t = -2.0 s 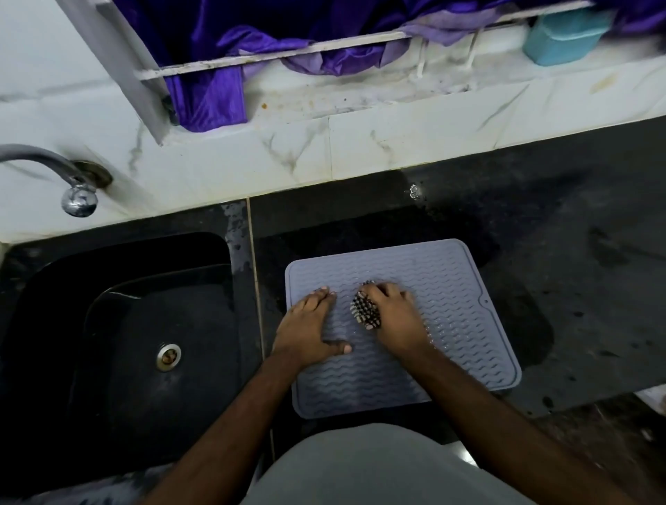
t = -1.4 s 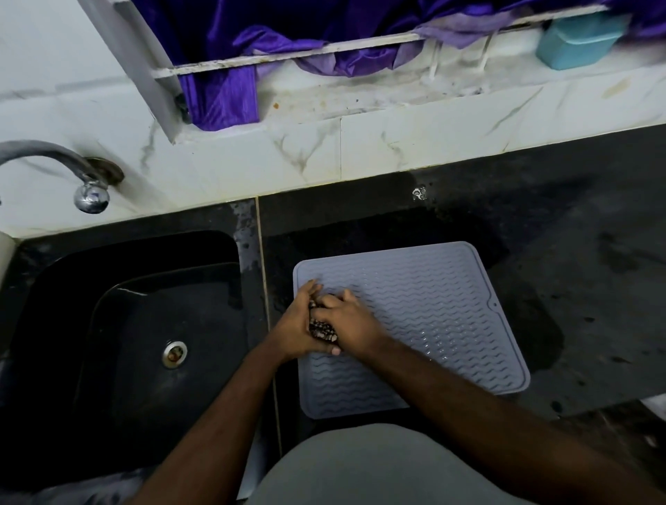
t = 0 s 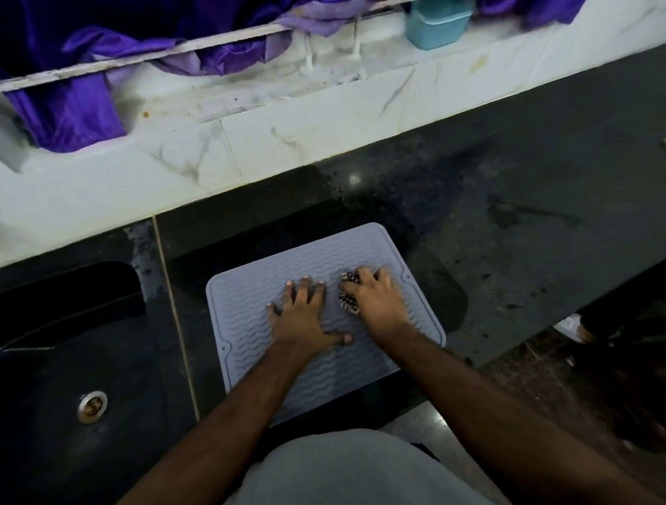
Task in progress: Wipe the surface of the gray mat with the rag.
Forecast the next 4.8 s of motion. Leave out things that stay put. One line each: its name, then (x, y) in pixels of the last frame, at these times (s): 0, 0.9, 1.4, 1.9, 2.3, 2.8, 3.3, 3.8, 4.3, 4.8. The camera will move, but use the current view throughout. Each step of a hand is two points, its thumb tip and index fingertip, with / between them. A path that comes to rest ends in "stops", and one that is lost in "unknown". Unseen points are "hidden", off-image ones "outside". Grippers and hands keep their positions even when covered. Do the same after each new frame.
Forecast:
black and white checkered rag: (351, 294) (398, 280) (395, 292) (384, 296) (338, 315) (341, 317) (302, 337) (304, 344) (266, 345) (245, 361)
left hand: (354, 336)/(321, 279) (354, 335)/(321, 279) (353, 336)/(320, 279) (354, 335)/(320, 279) (338, 336)/(321, 279) (320, 350)/(285, 294) (300, 344)/(284, 295) (298, 368)/(268, 302) (280, 351)/(265, 307) (253, 379)/(232, 317)
right hand: (354, 300)/(345, 286) (409, 291)/(406, 257) (388, 295)/(392, 273) (392, 308)/(394, 280) (349, 331)/(346, 316) (349, 340)/(349, 308) (315, 361)/(309, 327) (321, 354)/(322, 308) (285, 360)/(280, 337) (262, 369)/(258, 339)

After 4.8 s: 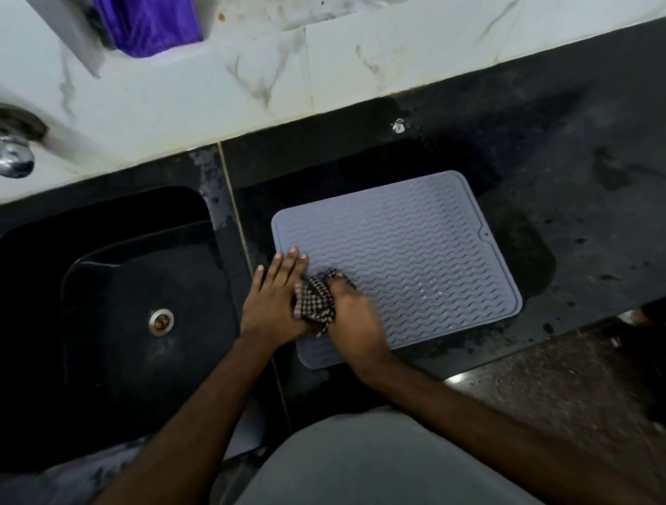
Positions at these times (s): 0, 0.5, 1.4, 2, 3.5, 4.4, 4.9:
black and white checkered rag: (317, 299) (307, 306) (349, 324) (334, 314) (400, 304) (424, 277) (357, 322)
left hand: (324, 316)/(303, 254) (308, 319)/(294, 258) (306, 340)/(284, 261) (315, 341)/(287, 263) (312, 341)/(284, 262) (328, 291)/(329, 287) (352, 307)/(344, 305)
right hand: (335, 308)/(330, 279) (319, 316)/(313, 289) (353, 319)/(330, 311) (339, 310)/(322, 307) (403, 291)/(384, 284) (429, 267)/(428, 258) (359, 336)/(360, 295)

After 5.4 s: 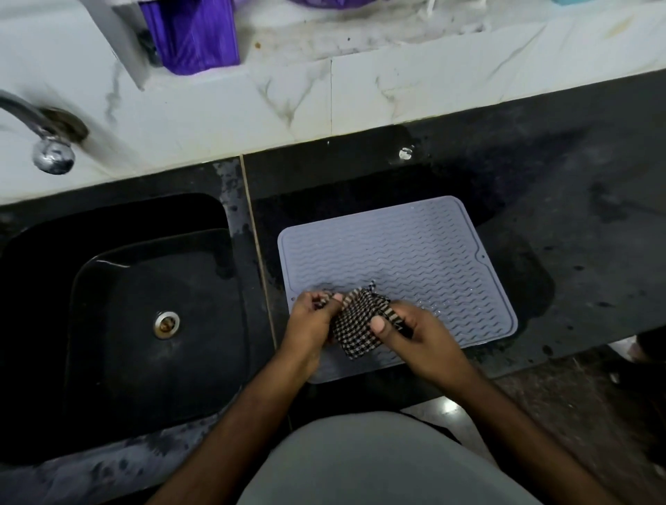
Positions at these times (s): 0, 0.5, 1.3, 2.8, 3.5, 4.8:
black and white checkered rag: (360, 321) (358, 308) (374, 305) (366, 297) (374, 303) (450, 287)
left hand: (339, 294)/(334, 296) (352, 280)/(377, 271) (327, 298)/(319, 292) (327, 349)/(288, 271) (312, 339)/(300, 274) (409, 330)/(380, 260)
right hand: (369, 320)/(366, 324) (398, 252)/(374, 261) (374, 295)/(372, 284) (385, 315)/(366, 286) (386, 314)/(371, 299) (458, 291)/(444, 282)

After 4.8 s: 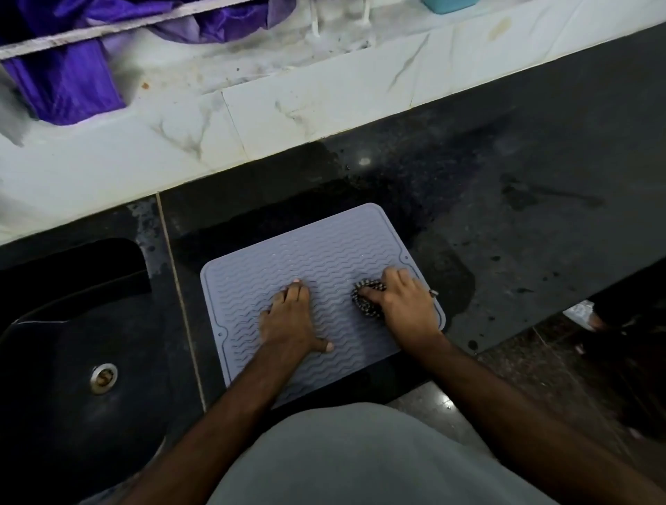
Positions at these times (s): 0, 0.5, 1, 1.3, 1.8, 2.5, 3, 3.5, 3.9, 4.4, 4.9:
black and white checkered rag: (370, 298) (419, 286) (395, 288) (348, 309) (344, 316) (284, 337) (223, 371) (265, 362) (315, 342) (322, 338) (384, 309)
left hand: (336, 348)/(302, 280) (337, 349)/(303, 284) (337, 348)/(304, 282) (335, 347)/(305, 283) (302, 370)/(275, 304) (250, 392)/(231, 317) (236, 389)/(229, 320) (242, 399)/(228, 318) (251, 394)/(231, 313) (318, 374)/(296, 301) (319, 372)/(297, 299)
right hand: (376, 301)/(367, 293) (434, 294)/(423, 279) (405, 298)/(408, 291) (348, 325)/(356, 314) (352, 334)/(349, 308) (289, 359)/(293, 340) (233, 395)/(233, 369) (270, 361)/(249, 349) (323, 341)/(302, 326) (326, 345)/(313, 329) (395, 309)/(378, 295)

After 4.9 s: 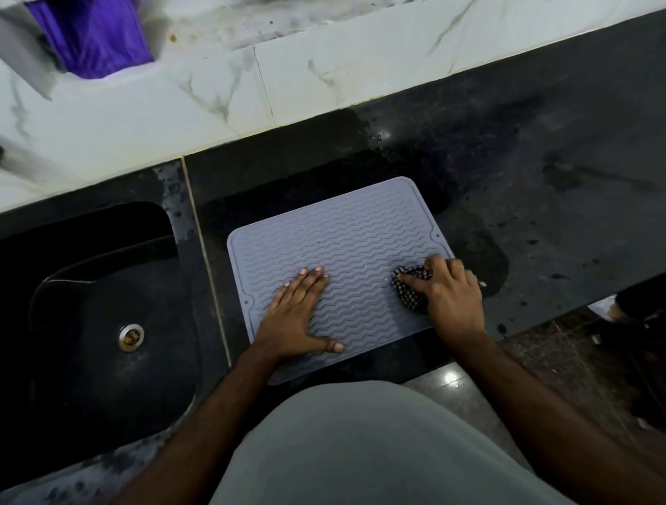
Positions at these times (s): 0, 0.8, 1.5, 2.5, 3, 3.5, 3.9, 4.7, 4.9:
black and white checkered rag: (413, 287) (437, 281) (417, 290) (411, 299) (384, 300) (417, 288) (388, 300) (413, 296) (422, 299)
right hand: (424, 288)/(407, 273) (445, 298)/(453, 283) (434, 303)/(412, 275) (423, 309)/(407, 285) (396, 309)/(400, 299) (430, 307)/(425, 277) (383, 311)/(387, 306) (402, 314)/(408, 288) (391, 303)/(398, 295)

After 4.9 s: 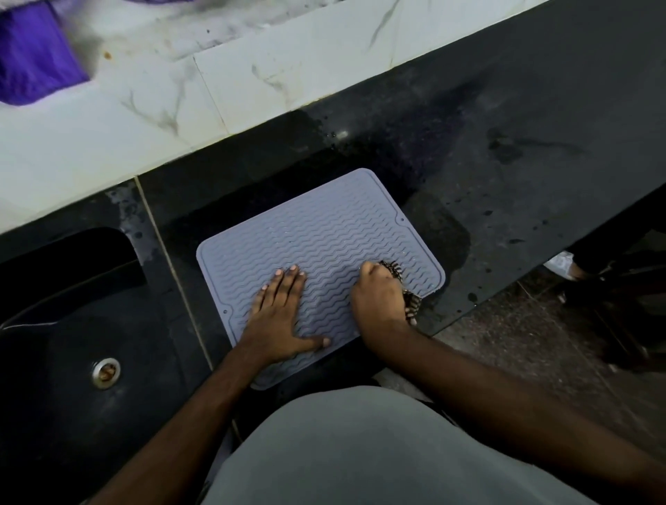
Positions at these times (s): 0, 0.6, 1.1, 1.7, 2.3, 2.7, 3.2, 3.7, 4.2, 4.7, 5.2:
black and white checkered rag: (395, 281) (366, 290) (333, 295) (349, 293) (328, 257) (328, 270) (350, 280) (375, 297) (364, 274) (358, 290) (353, 285)
left hand: (332, 339)/(301, 269) (331, 339)/(302, 270) (335, 302)/(326, 275) (320, 299)/(335, 281) (326, 288)/(326, 269) (326, 284)/(333, 263) (328, 271)/(325, 263) (367, 305)/(371, 286) (334, 324)/(307, 267) stops
right hand: (367, 289)/(373, 282) (356, 304)/(358, 290) (338, 301)/(332, 293) (364, 276)/(364, 256) (345, 224)/(340, 215) (330, 292)/(329, 256) (354, 281)/(356, 265) (369, 291)/(376, 275) (373, 276)/(355, 264) (356, 311)/(334, 293) (363, 288)/(336, 269)

